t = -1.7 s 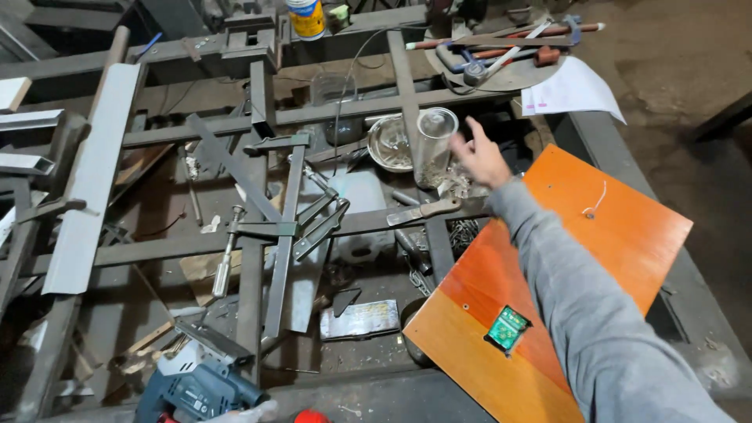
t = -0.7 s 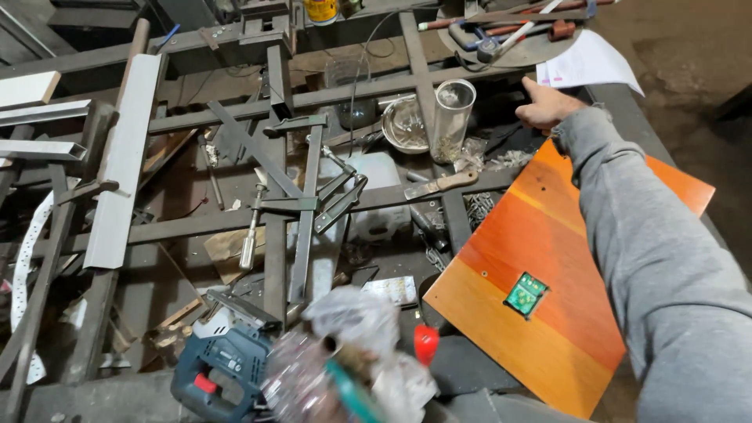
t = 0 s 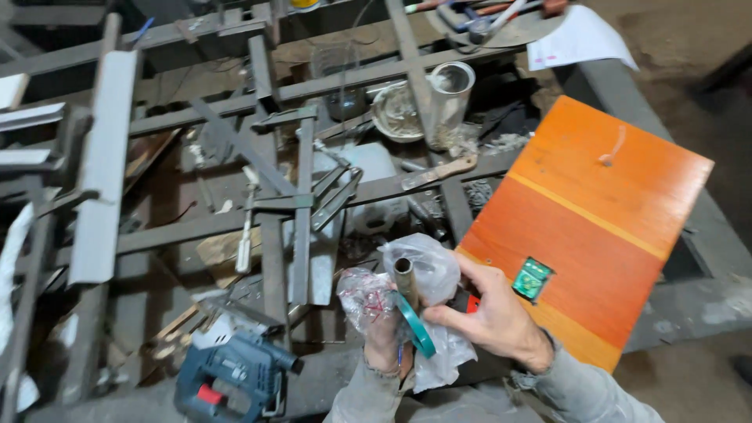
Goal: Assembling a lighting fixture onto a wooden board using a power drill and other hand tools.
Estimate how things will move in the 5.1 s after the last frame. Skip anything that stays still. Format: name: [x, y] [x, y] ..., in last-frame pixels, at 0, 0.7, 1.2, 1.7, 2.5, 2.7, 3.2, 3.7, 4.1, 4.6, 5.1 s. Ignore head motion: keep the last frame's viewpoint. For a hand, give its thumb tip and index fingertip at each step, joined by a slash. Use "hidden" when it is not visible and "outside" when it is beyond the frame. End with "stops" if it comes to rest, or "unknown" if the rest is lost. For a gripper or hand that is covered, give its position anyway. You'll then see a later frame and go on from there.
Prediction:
red cordless drill: [472, 305] [410, 150] [296, 95] [259, 96] [267, 104] [255, 117] stops
white plastic bag: [429, 276] [424, 136] [316, 117] [302, 116] [292, 121] [292, 121] [310, 127] [353, 229] [360, 266] [369, 288] [414, 166]
hammer with pale handle: [407, 284] [308, 326] [312, 353] [284, 392] [301, 337] [299, 320] [279, 295] [274, 247] [300, 251] [318, 210] [381, 146]
blue pen: [401, 352] [330, 379] hidden hidden hidden hidden [305, 336] [272, 212] [308, 193] [342, 174] [369, 159]
teal solder spool: [414, 324] [317, 353] [320, 378] [317, 370] [311, 357] [316, 340] [297, 317] [289, 272] [288, 260] [316, 233] [286, 255]
clear bag of red components: [367, 298] [259, 363] [269, 400] outside [259, 377] [261, 360] [239, 335] [230, 283] [235, 272] [273, 254] [243, 270]
left hand: [391, 304]/[399, 286] [298, 338]/[325, 317] [311, 342]/[324, 337] [301, 374]/[309, 368] [301, 328]/[313, 303] [287, 307]/[310, 290] [264, 312]/[300, 283] [260, 266]/[296, 243] [254, 262]/[290, 235] [298, 236]/[295, 225] [270, 256]/[268, 249]
right hand: [425, 315]/[420, 257] [426, 138]/[425, 131] [327, 111]/[320, 113] [307, 126]/[327, 103] [310, 135]/[299, 123] [303, 105]/[301, 104] [297, 83]/[302, 103] [337, 252]/[318, 232] [351, 281]/[354, 263] [333, 257]/[336, 265] [396, 182]/[409, 188]

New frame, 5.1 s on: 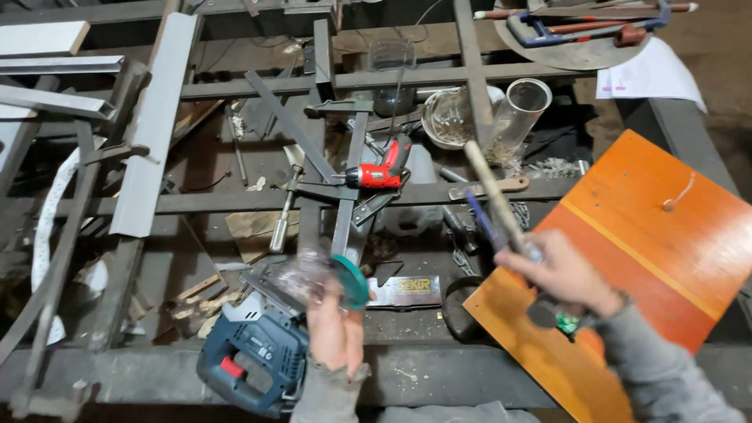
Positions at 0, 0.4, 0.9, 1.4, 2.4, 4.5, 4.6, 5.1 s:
white plastic bag: [531, 254] [440, 212] [387, 257] [397, 238] [410, 187] [669, 284] [695, 264] [715, 239]
hammer with pale handle: [503, 211] [411, 184] [374, 183] [400, 167] [400, 117] [477, 155] stops
blue pen: [482, 219] [399, 199] [359, 190] [382, 172] hidden [556, 238] [585, 211] [607, 206]
teal solder spool: [348, 282] [383, 330] [355, 340] [348, 335] [341, 345] [330, 337] [359, 333] [391, 368]
clear bag of red components: [302, 277] [347, 319] [316, 337] [311, 332] [301, 347] hidden [318, 322] [348, 353]
left hand: [332, 277]/[334, 266] [360, 318]/[365, 315] [331, 334]/[336, 327] [325, 329]/[330, 322] [320, 345]/[316, 336] [300, 323]/[335, 341] [340, 325]/[357, 329] [367, 343]/[380, 361]
right hand: [500, 261]/[512, 272] [419, 224]/[434, 222] [362, 209]/[373, 220] [378, 188]/[393, 196] [396, 144]/[411, 139] [597, 258]/[588, 246] [625, 229]/[618, 210] [628, 209]/[620, 199]

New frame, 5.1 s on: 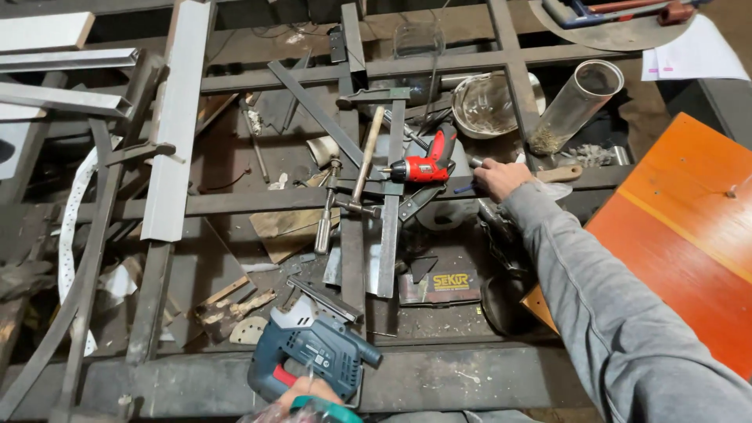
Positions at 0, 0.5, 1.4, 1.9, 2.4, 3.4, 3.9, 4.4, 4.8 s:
white plastic bag: [552, 190] [506, 310] [611, 363] [636, 366] [612, 394] [542, 293] [565, 283] [531, 286] [529, 286]
blue pen: [465, 188] [448, 206] stops
teal solder spool: [327, 410] [448, 309] [595, 312] [643, 311] [612, 331] [539, 303] [496, 287] [488, 295] [485, 302]
clear bag of red components: [276, 416] [416, 294] [585, 286] [645, 278] [596, 295] [503, 261] [472, 254] [465, 253] [467, 249]
small loop of solder wire: hidden hidden [489, 291] [526, 265] [543, 253] hidden hidden [611, 255] [611, 255]
left hand: [293, 396]/[314, 408] [421, 305]/[410, 282] [486, 332]/[487, 301] [485, 280]/[500, 257] [511, 277]/[525, 263] [519, 280]/[522, 262] [479, 277]/[474, 257] [476, 273]/[481, 260] [488, 276]/[489, 256]
right hand: [486, 184]/[479, 176] [483, 300]/[468, 283] [611, 303]/[612, 289] [660, 307]/[660, 301] [624, 328]/[622, 319] [571, 294]/[583, 264] [590, 287]/[600, 265] [542, 280]/[561, 271] [534, 299]/[549, 279]

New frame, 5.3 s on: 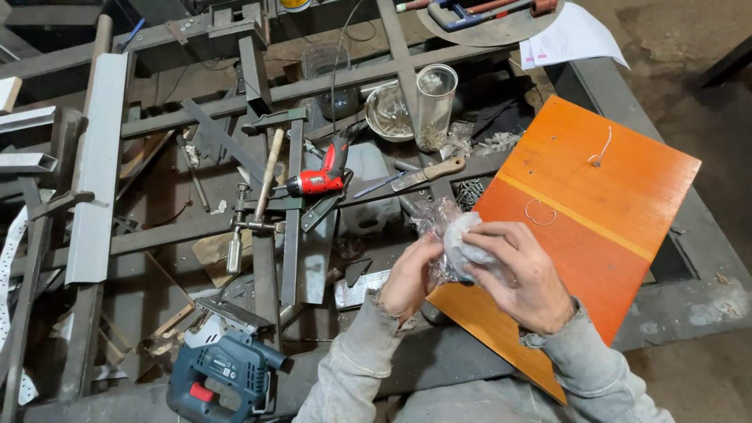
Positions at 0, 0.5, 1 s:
white plastic bag: [468, 244] [523, 280] [544, 272]
teal solder spool: [458, 268] [466, 261] [474, 271]
clear bag of red components: [435, 223] [465, 229] [474, 236]
left hand: [438, 242]/[458, 223] [448, 251]/[457, 234] [460, 258]/[466, 235]
right hand: [472, 272]/[468, 239] [535, 255]/[527, 266] [559, 238]/[561, 235]

